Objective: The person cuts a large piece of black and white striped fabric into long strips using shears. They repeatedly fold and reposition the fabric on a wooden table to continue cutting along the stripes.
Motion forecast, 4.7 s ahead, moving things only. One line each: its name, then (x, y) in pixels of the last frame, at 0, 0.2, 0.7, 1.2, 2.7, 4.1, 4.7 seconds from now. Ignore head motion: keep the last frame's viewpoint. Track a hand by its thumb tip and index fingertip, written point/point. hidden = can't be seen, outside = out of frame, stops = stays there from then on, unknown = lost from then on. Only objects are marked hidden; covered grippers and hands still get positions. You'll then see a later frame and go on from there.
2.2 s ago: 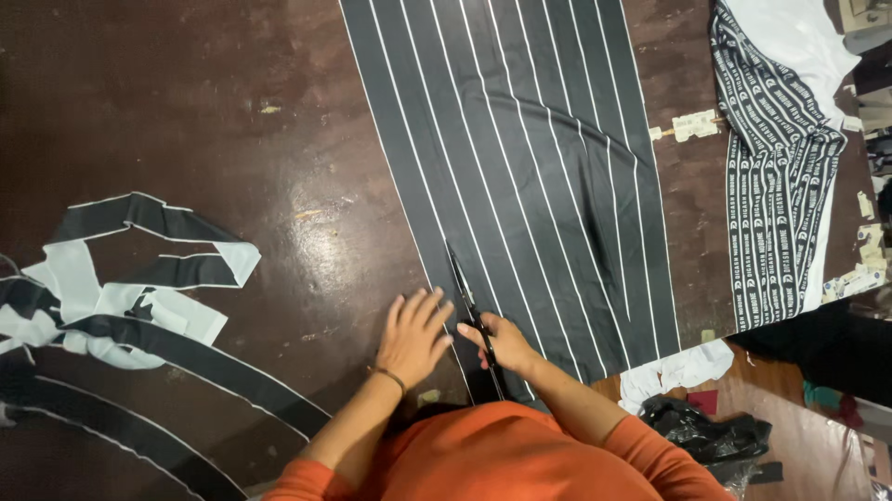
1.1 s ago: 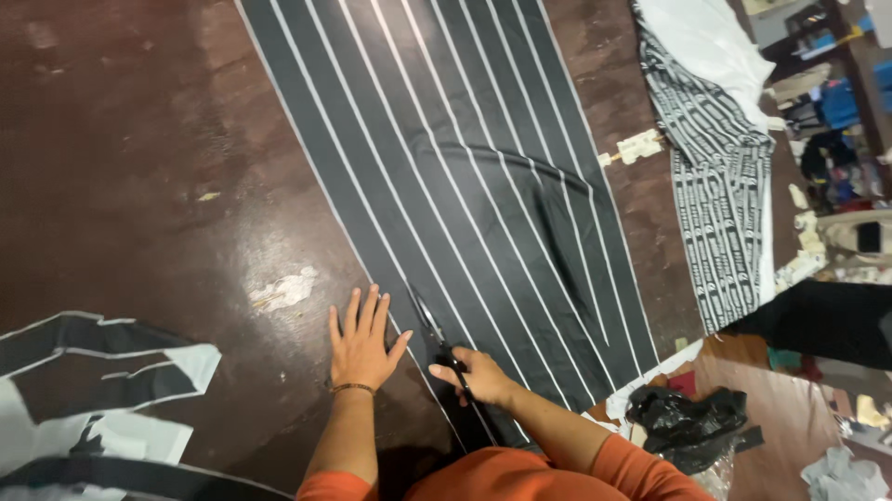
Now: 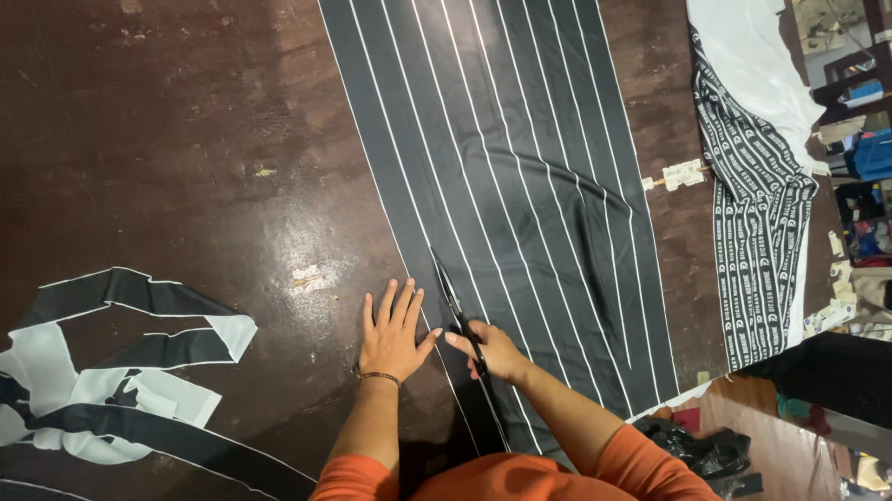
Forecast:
black-handled shears: (457, 309) (455, 307) (451, 297) (465, 305) (516, 437) (487, 404) (487, 400)
black fabric with white stripes: (509, 223) (508, 222) (506, 222) (511, 217) (533, 270) (521, 268) (520, 264)
left hand: (440, 331)/(421, 292) (440, 332)/(421, 291) (440, 331)/(421, 291) (442, 333)/(422, 290) (466, 401)/(443, 346) stops
right hand: (443, 338)/(461, 351) (441, 336)/(457, 349) (435, 321)/(453, 336) (452, 331)/(472, 347) (513, 475)/(525, 475) (476, 438)/(493, 444) (476, 432)/(492, 439)

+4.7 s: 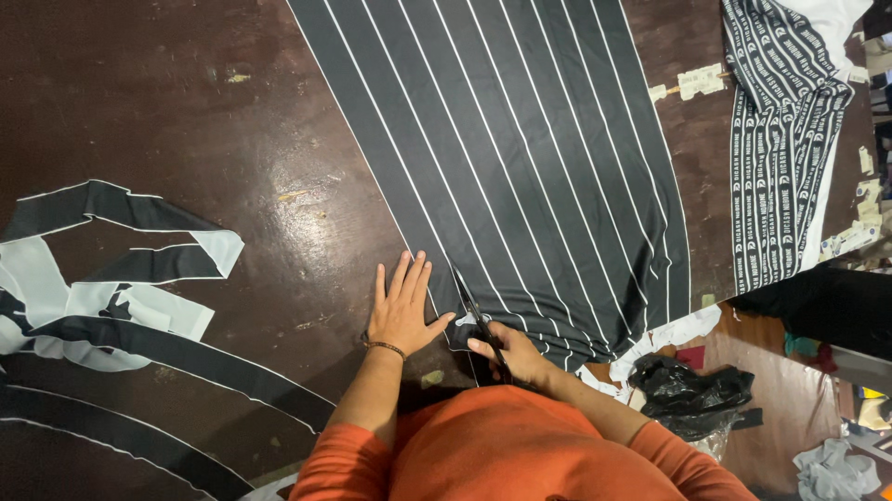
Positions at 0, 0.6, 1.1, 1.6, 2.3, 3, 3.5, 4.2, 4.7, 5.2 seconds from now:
black-handled shears: (478, 316) (471, 303) (461, 290) (456, 282) (454, 270) (445, 246) (439, 235) (429, 217) (420, 202) (415, 187)
black fabric with white stripes: (513, 174) (511, 170) (506, 164) (503, 162) (497, 146) (495, 140) (495, 133) (486, 122) stops
left hand: (453, 315)/(429, 263) (452, 316)/(429, 263) (447, 316)/(425, 261) (445, 316)/(424, 260) (419, 251)/(396, 203) (418, 251)/(395, 202) (418, 251)/(395, 203) (415, 249)/(392, 200) stops
right hand: (466, 345)/(483, 354) (461, 334)/(479, 342) (452, 322)/(471, 330) (444, 307)/(461, 316) (442, 298)/(461, 307) (432, 272)/(451, 283) (422, 258)/(441, 270) (415, 243)/(434, 256) (404, 227)/(425, 240) (400, 212)/(422, 226)

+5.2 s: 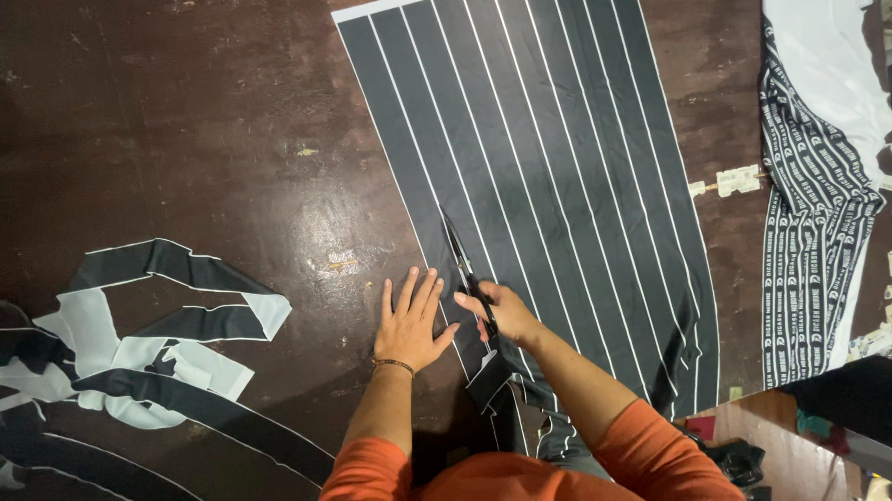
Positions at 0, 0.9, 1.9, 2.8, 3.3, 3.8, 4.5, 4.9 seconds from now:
black-handled shears: (468, 274) (548, 291) (550, 379) (497, 371) (495, 359) (489, 345) (483, 331) (480, 323)
black fabric with white stripes: (544, 212) (550, 216) (577, 275) (564, 263) stops
left hand: (458, 325)/(442, 280) (459, 326)/(442, 281) (474, 335)/(456, 289) (464, 340)/(445, 284) stops
right hand: (453, 299)/(470, 311) (534, 320)/(547, 320) (536, 427)/(548, 411) (482, 396)/(497, 405) (479, 383)/(497, 394) (476, 372)/(492, 382) (476, 360)/(491, 369) (469, 349)/(485, 359)

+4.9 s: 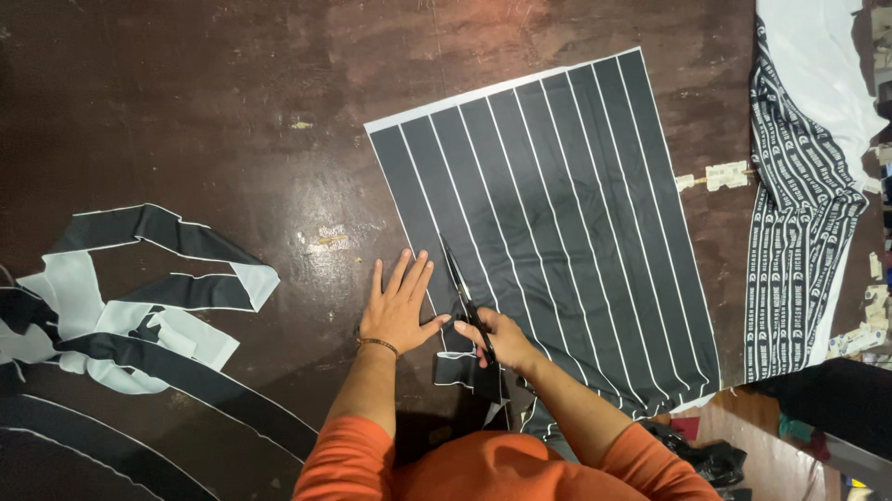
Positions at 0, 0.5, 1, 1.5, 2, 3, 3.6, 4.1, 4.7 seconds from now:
black-handled shears: (466, 302) (459, 288) (455, 270) (449, 257) (444, 244) (438, 223) (431, 207) (425, 192) (421, 183)
right hand: (454, 327)/(470, 338) (446, 313)/(463, 326) (439, 298)/(454, 310) (435, 284)/(450, 297) (431, 270)/(446, 285) (423, 246)/(441, 262) (414, 228)/(434, 246) (410, 216)/(427, 234) (406, 205)/(425, 223)

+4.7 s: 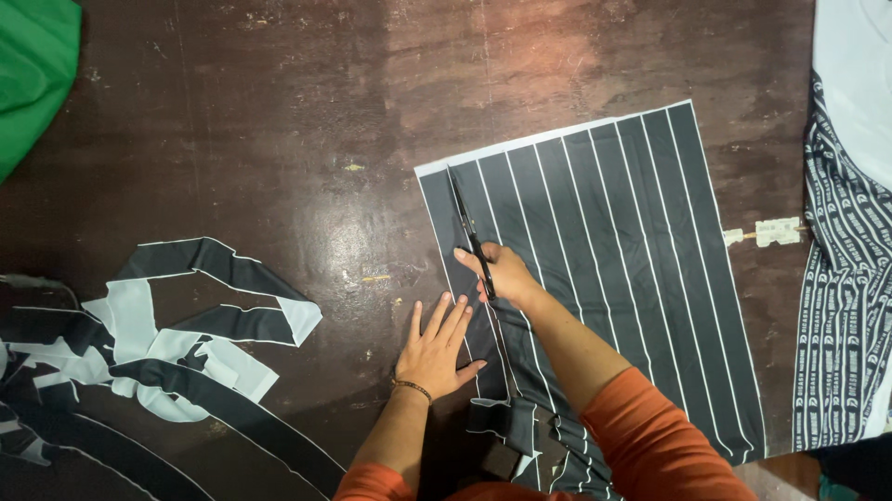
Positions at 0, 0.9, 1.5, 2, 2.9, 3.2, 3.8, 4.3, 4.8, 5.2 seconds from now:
black-handled shears: (470, 232) (592, 397) (610, 392) (644, 416) (655, 274) (610, 329) (610, 304) (667, 148) (661, 248) (668, 414)
black fabric with white stripes: (596, 295) (603, 274) (603, 274) (584, 291) (544, 265) (541, 264) (529, 259) (544, 254) (542, 240) (551, 230)
black fabric strip with white back: hidden (434, 397) (112, 488) (186, 490) stops
left hand: (485, 364)/(471, 308) (392, 428)/(400, 428) outside outside/(600, 466) (565, 340)/(554, 308) (538, 350)/(516, 308) (514, 317)/(494, 283) (513, 208)/(511, 164) (507, 267)/(497, 224) (546, 482)/(538, 444)
right hand: (454, 255)/(470, 272) (574, 429)/(597, 426) (592, 423)/(611, 412) (635, 444)/(650, 446) (640, 293)/(661, 263) (622, 338)/(629, 297) (618, 320)/(632, 289) (648, 181)/(687, 151) (653, 277)/(682, 250) (667, 447)/(682, 438)

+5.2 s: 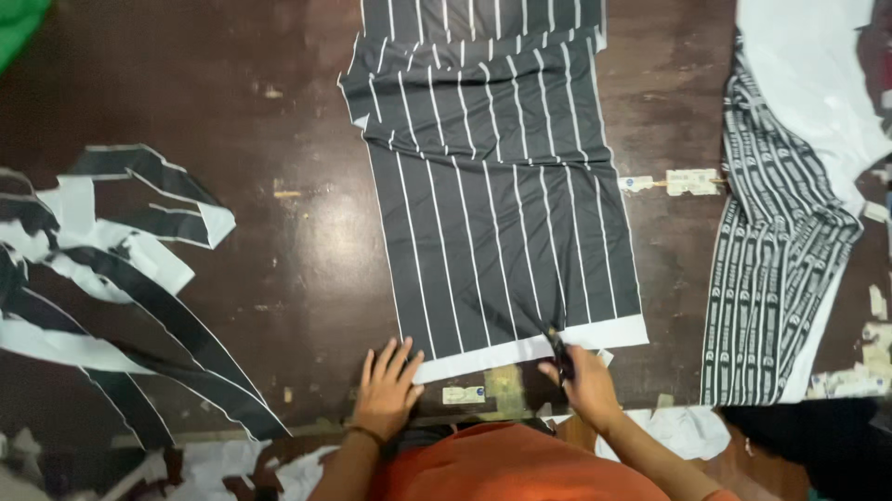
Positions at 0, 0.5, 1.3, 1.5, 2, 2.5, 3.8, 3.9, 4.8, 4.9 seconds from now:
black-handled shears: (551, 338) (494, 381) (455, 441) (454, 434) (453, 432) (451, 427) (439, 407) (438, 405) (432, 385) (432, 383)
black fabric with white stripes: (495, 181) (495, 181) (495, 181) (495, 181) (495, 181) (495, 181) (482, 244) (480, 241) stops
left hand: (422, 386)/(421, 353) (394, 411)/(407, 376) (391, 419)/(413, 389) stops
right hand: (542, 365)/(564, 363) (473, 412)/(501, 406) (440, 464)/(456, 471) (438, 460)/(455, 467) (435, 464)/(454, 472) (436, 454)/(454, 462) (422, 434)/(441, 446) (420, 428)/(439, 441) (412, 411)/(428, 419) (413, 412)/(430, 420)

